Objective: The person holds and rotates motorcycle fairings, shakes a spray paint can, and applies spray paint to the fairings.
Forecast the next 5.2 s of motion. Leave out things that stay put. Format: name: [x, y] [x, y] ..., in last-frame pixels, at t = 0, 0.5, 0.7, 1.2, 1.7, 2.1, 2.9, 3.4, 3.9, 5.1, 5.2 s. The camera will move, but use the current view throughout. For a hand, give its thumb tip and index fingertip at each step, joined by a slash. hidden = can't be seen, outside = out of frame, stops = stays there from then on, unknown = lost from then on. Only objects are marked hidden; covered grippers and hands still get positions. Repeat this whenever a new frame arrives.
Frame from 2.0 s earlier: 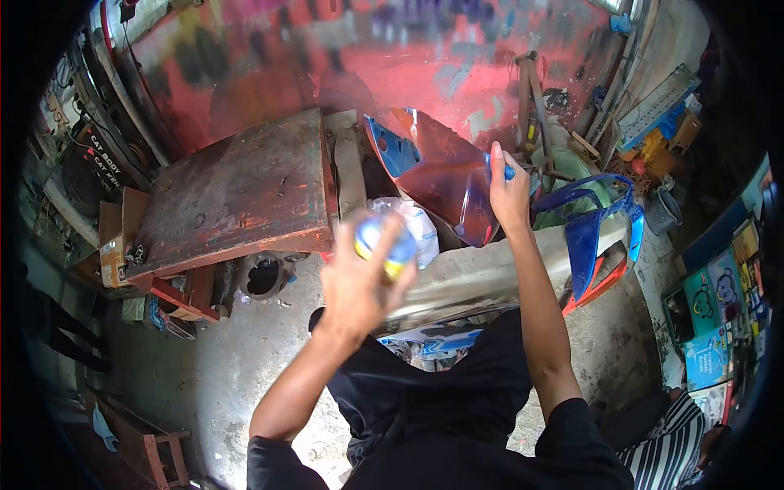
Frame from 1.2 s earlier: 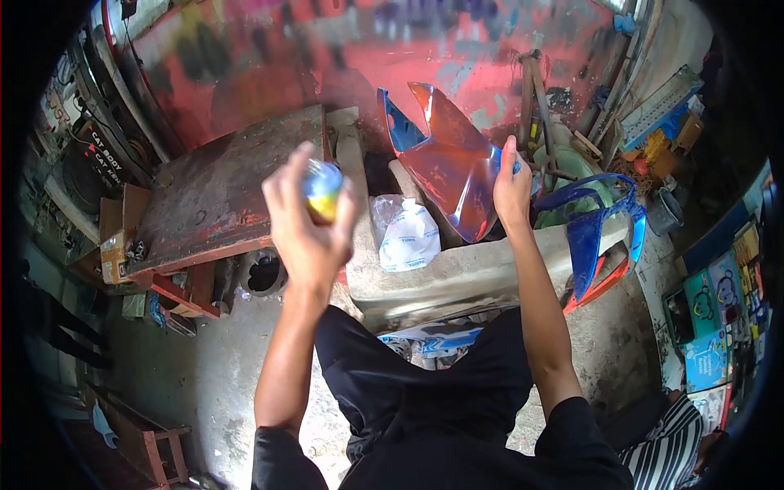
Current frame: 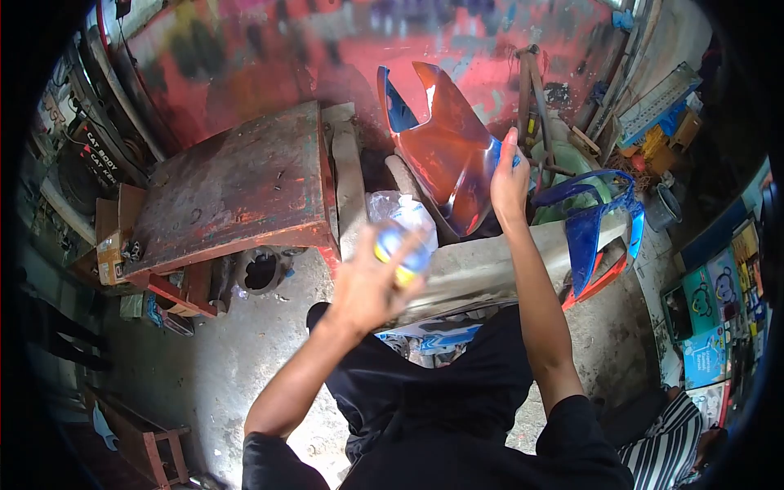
colorful spray paint can: [401, 256] [416, 270] [371, 215] [423, 283] [409, 202] [330, 164] [336, 167] [345, 197] [429, 286] [461, 260] [449, 273]
red motorcycle fairing: [446, 151] [458, 142] [460, 142] [452, 151] [447, 155] [449, 176] [445, 184] [470, 188] [473, 192] [478, 191] [487, 197]
left hand: [418, 273]/[424, 226] [425, 283]/[441, 237] [390, 224]/[377, 171] [431, 295]/[451, 252] [419, 218]/[429, 160] [360, 139]/[321, 89] [367, 136]/[331, 92] [372, 175]/[332, 125] [446, 287]/[428, 233] [474, 255]/[449, 202] [462, 267]/[433, 216]
right hand: [510, 132]/[492, 145] [535, 135]/[505, 142] [535, 139]/[505, 139] [521, 142]/[494, 143] [497, 148]/[473, 152] [495, 154]/[477, 155] [502, 158]/[486, 160] [512, 170]/[493, 168] [515, 171]/[494, 165] [512, 177]/[491, 170] [517, 180]/[495, 173]

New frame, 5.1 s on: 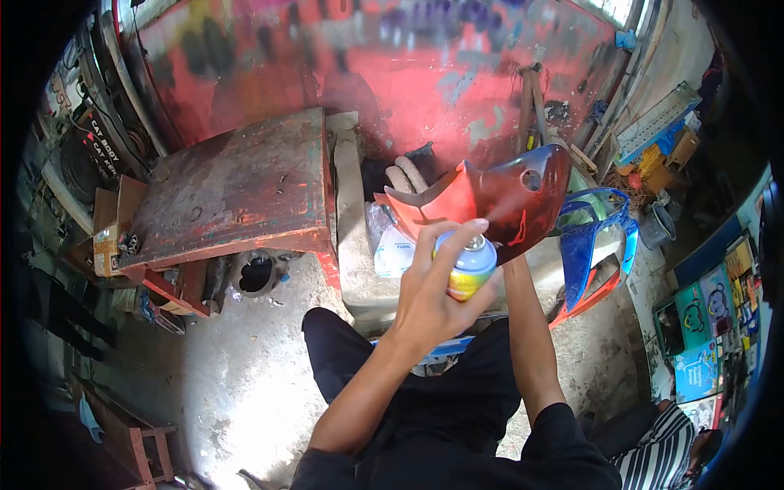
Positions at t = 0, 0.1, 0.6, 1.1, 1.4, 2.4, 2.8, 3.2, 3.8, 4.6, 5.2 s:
colorful spray paint can: [463, 268] [452, 280] [432, 271] [385, 253] [421, 286] [384, 270] [355, 260] [438, 313] [449, 278] [377, 224] [393, 215]
red motorcycle fairing: [478, 205] [486, 211] [490, 215] [490, 219] [480, 210] [469, 204] [470, 200] [463, 197] [453, 186] stops
left hand: [475, 265]/[455, 213] [463, 275]/[439, 225] [445, 269]/[426, 227] [398, 236]/[366, 206] [442, 278]/[413, 235] [399, 261]/[376, 231] [368, 236]/[332, 211] [450, 319]/[451, 279] [456, 285]/[457, 238] [396, 218]/[374, 172] [418, 222]/[403, 162]
right hand: [511, 192]/[490, 185] [516, 195]/[495, 187] [525, 205]/[504, 196] [518, 206]/[497, 196] [511, 203]/[489, 193] [498, 198]/[474, 185] [499, 197]/[475, 183] [495, 196]/[471, 181] [488, 190]/[467, 177] [485, 188]/[465, 182] [476, 188]/[458, 185]

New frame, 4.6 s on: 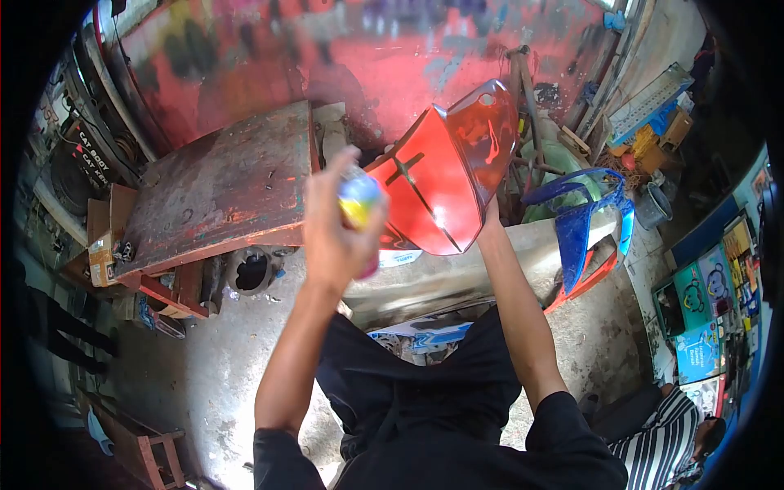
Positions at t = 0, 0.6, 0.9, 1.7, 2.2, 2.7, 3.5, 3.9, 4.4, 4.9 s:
colorful spray paint can: [361, 213] [377, 203] [395, 192] [403, 276] [413, 263] [377, 266] [455, 279] [391, 255] [368, 263] [387, 277]
red motorcycle fairing: [439, 174] [443, 175] [439, 179] [431, 171] [430, 157] [452, 149] [455, 149] [461, 151] [474, 153] [479, 162]
left hand: [381, 205]/[355, 160] [403, 209]/[384, 148] [412, 202]/[413, 150] [411, 284]/[424, 238] [424, 276]/[427, 232] [388, 251]/[352, 225] [476, 281]/[454, 243] [400, 231]/[362, 209] [382, 236]/[341, 210] [400, 252]/[365, 220]
right hand: [475, 172]/[454, 167] [466, 172]/[446, 170] [463, 171]/[444, 169] [470, 166]/[449, 162] [473, 167]/[455, 155] [494, 165]/[475, 143] [486, 182]/[471, 156] [493, 185]/[479, 159] [510, 190]/[495, 162] [526, 189]/[501, 161]

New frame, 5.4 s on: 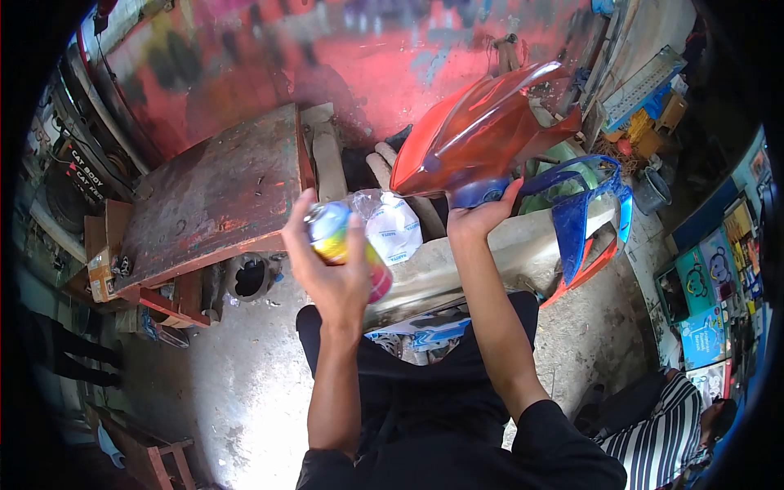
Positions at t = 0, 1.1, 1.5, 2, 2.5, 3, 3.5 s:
colorful spray paint can: [347, 247] [348, 238] [404, 248] [454, 271] [316, 241] [387, 270] [434, 297]
red motorcycle fairing: [475, 138] [474, 140] [469, 136] [460, 141] [467, 171] [467, 177] [454, 174]
left hand: [359, 223]/[317, 199] [363, 209]/[319, 183] [432, 252]/[404, 203] [467, 281]/[466, 222] [323, 205]/[284, 180] [410, 270]/[368, 223] [449, 297]/[429, 242]
right hand: [523, 182]/[498, 154] [521, 185]/[493, 160] [515, 178]/[486, 155] [506, 176]/[476, 156] [515, 180]/[492, 159] [509, 185]/[480, 167] [499, 188]/[465, 173]

